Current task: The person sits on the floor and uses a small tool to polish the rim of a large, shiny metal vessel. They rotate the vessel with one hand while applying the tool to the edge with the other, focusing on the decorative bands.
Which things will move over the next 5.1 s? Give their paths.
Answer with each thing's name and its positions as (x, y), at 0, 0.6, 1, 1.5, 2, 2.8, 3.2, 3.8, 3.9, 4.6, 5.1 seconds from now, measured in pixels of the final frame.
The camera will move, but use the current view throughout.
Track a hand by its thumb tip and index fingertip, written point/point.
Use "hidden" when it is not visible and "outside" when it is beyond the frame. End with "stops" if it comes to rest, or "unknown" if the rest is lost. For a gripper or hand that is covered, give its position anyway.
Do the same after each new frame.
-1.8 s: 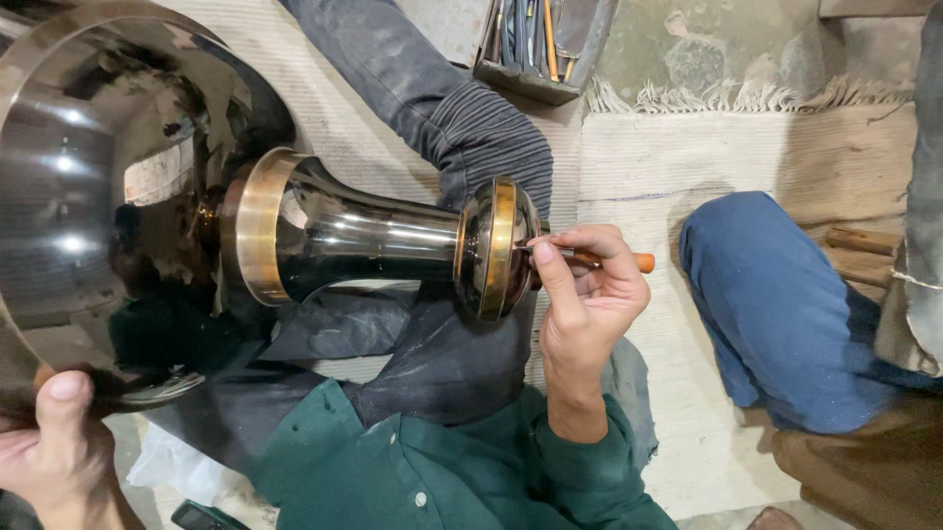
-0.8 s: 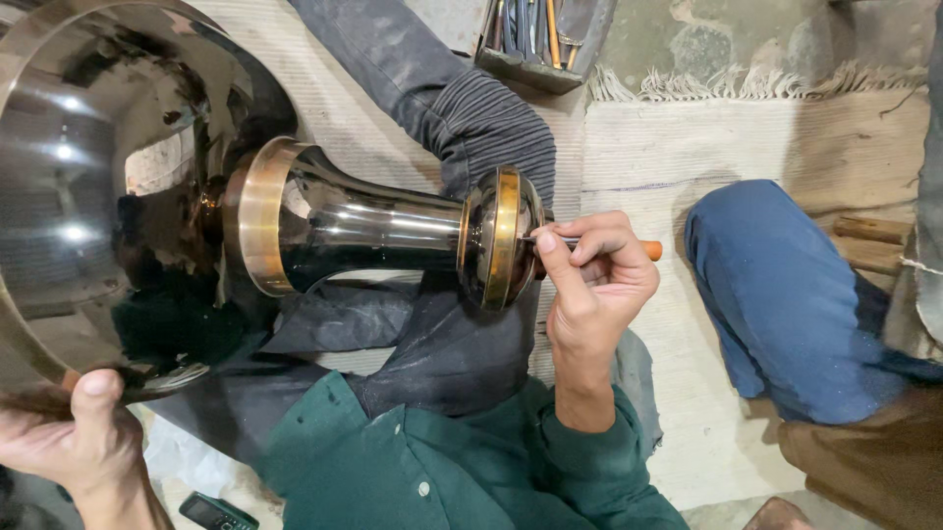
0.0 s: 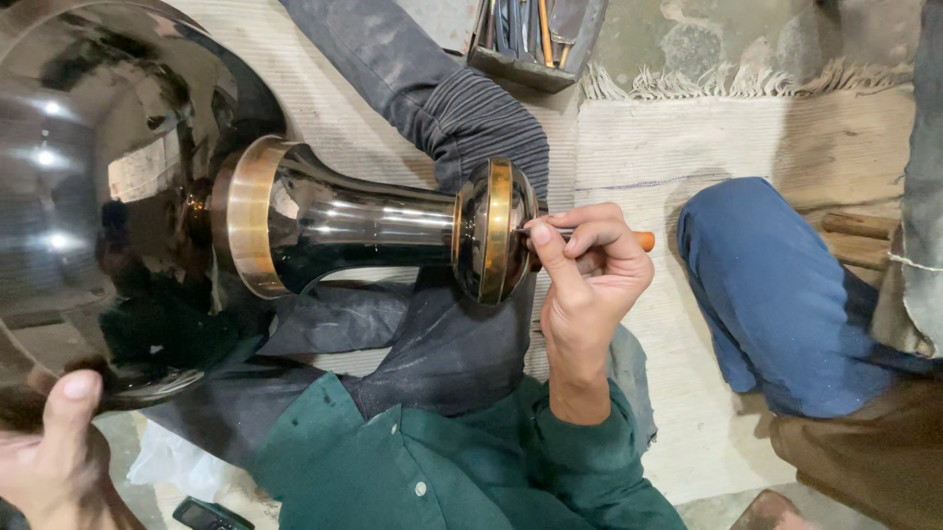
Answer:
thin metal tool with orange handle: (585, 236) (585, 228) (586, 227) (584, 222) (582, 220) stops
left hand: (85, 374)/(59, 346) (108, 394)/(34, 362) (89, 371)/(47, 344) (90, 361)/(58, 328) (87, 388)/(62, 366) (81, 382)/(44, 328) (108, 387)/(49, 365) (67, 373)/(60, 351) (62, 368)/(67, 334) (95, 382)/(76, 372) (72, 370)/(50, 332)
right hand: (540, 229)/(570, 252) (540, 219)/(568, 242) (538, 222)/(569, 245) (536, 216)/(564, 239) stops

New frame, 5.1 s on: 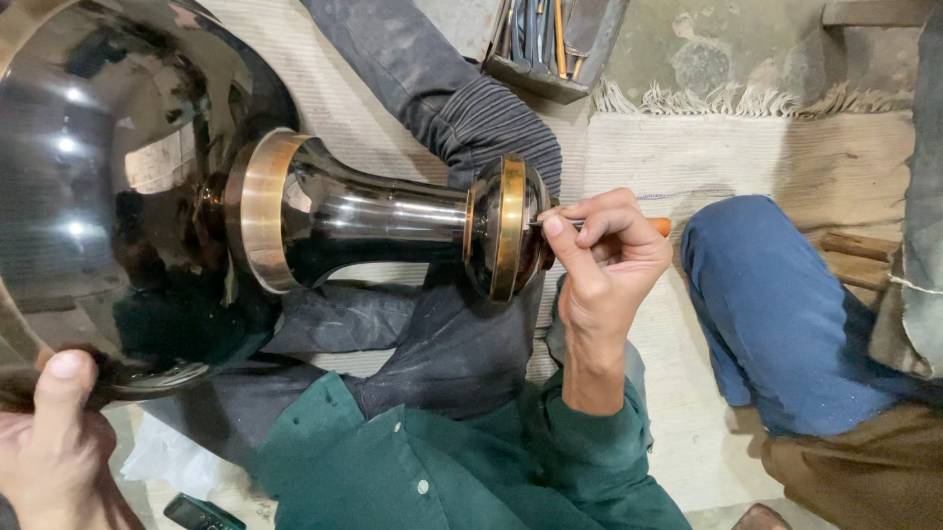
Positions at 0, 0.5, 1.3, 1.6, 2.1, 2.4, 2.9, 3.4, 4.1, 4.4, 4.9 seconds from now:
left hand: (85, 358)/(63, 319) (93, 358)/(45, 312) (77, 360)/(56, 315) (66, 329)/(68, 293) (114, 383)/(79, 384) (98, 374)/(83, 366) (62, 331)/(62, 279) (102, 389)/(4, 345) (56, 344)/(57, 313) (43, 326)/(33, 270) (82, 382)/(28, 343)

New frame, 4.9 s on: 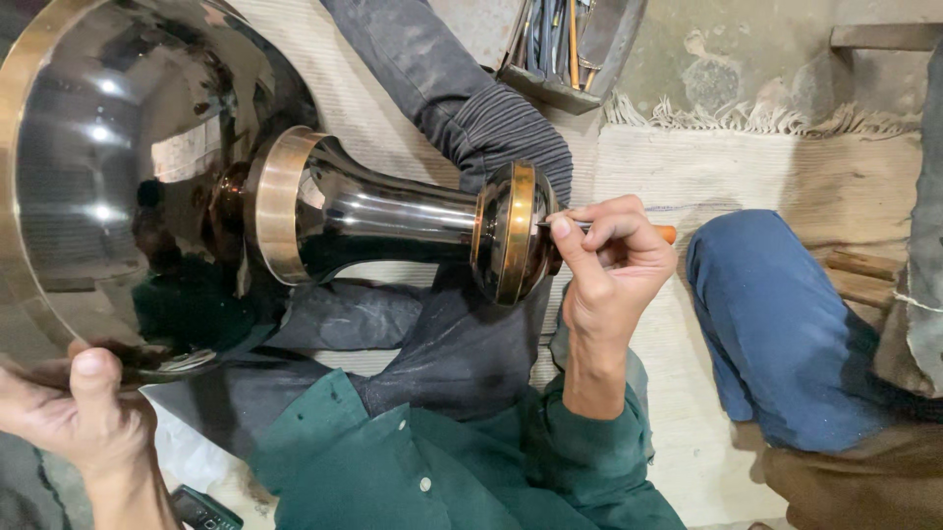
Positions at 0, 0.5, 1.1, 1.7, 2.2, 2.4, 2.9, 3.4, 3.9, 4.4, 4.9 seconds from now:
left hand: (99, 369)/(46, 329) (69, 332)/(74, 312) (91, 371)/(72, 337) (50, 337)/(81, 318) (78, 357)/(81, 335) (106, 383)/(100, 363) (65, 368)/(101, 365) (34, 330)/(55, 307) (88, 375)/(66, 338) (43, 334)/(56, 297) (57, 367)/(27, 314)

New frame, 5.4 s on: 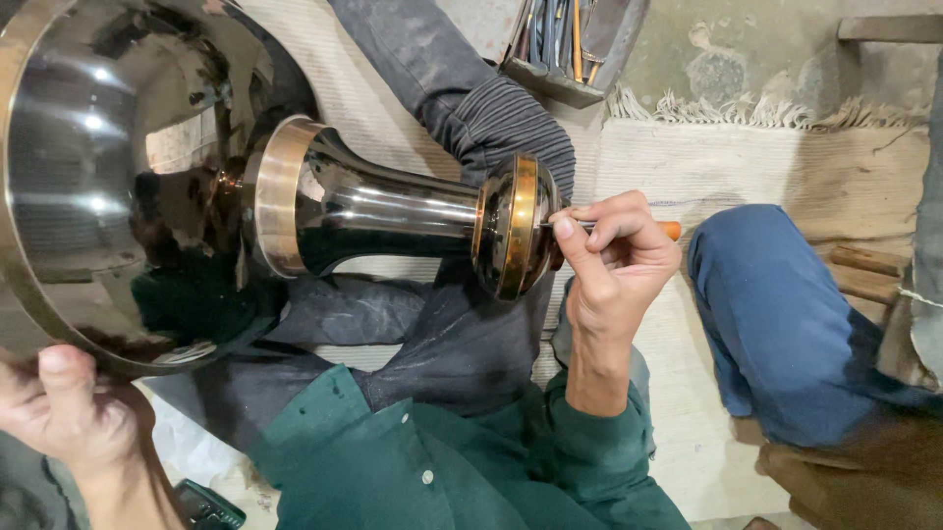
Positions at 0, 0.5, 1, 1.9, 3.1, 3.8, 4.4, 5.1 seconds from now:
left hand: (70, 363)/(48, 310) (35, 330)/(62, 307) (90, 375)/(102, 338) (30, 343)/(82, 334) (45, 330)/(59, 318) (71, 366)/(88, 327) (25, 354)/(66, 324) (76, 361)/(67, 309)

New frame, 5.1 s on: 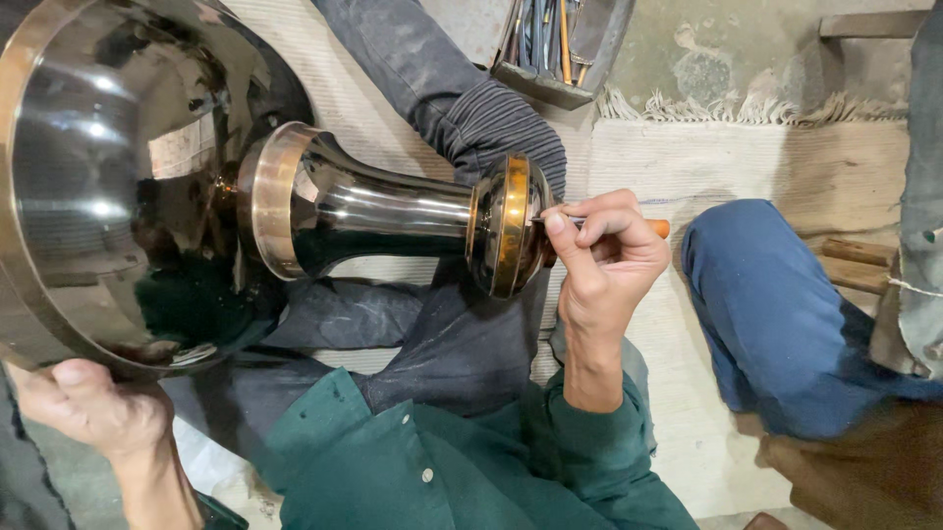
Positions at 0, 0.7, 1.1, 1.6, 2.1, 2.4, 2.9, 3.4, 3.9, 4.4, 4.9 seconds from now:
left hand: (78, 365)/(68, 316) (44, 358)/(85, 355) (73, 367)/(101, 331) (56, 370)/(44, 324) (34, 363)/(84, 352) (80, 379)/(47, 320) (68, 379)/(49, 314) (36, 346)/(77, 333) (92, 370)/(45, 317) (63, 358)/(65, 325) (80, 373)/(53, 325)

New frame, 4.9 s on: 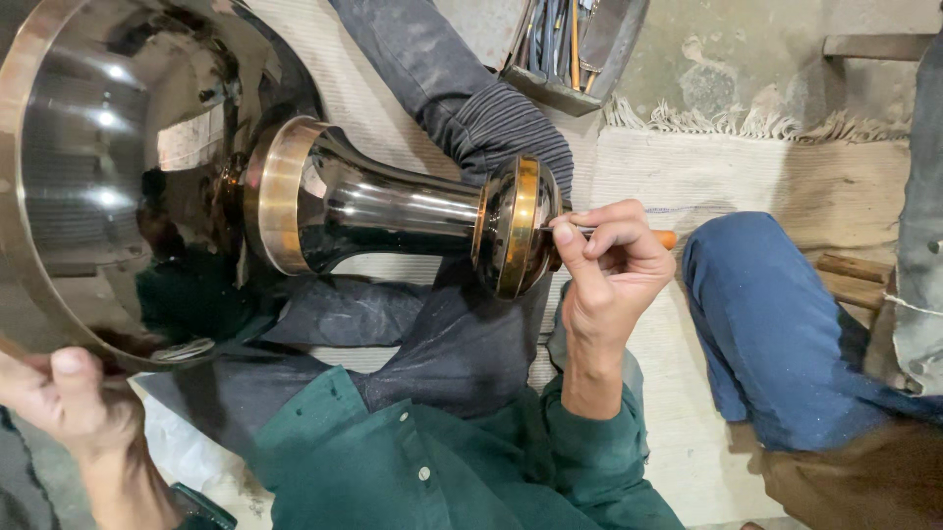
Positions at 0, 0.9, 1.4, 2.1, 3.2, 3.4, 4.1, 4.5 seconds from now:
large shiny dark metal vase with brass bands: (243, 188) (243, 190) (240, 186) (237, 187) (235, 186) (234, 187) (233, 184) (218, 184)
left hand: (76, 365)/(50, 315) (22, 336)/(75, 316) (17, 332)/(64, 319) (30, 359)/(69, 312) (35, 359)/(68, 306) (34, 359)/(67, 312) (34, 360)/(47, 303) (34, 365)/(37, 300)
right hand: (558, 226)/(585, 253) (555, 236)/(587, 266) (573, 233)/(605, 257) (597, 232)/(622, 247) (559, 225)/(586, 239) (559, 225)/(586, 239) (590, 232)/(618, 252) (567, 235)/(597, 256)

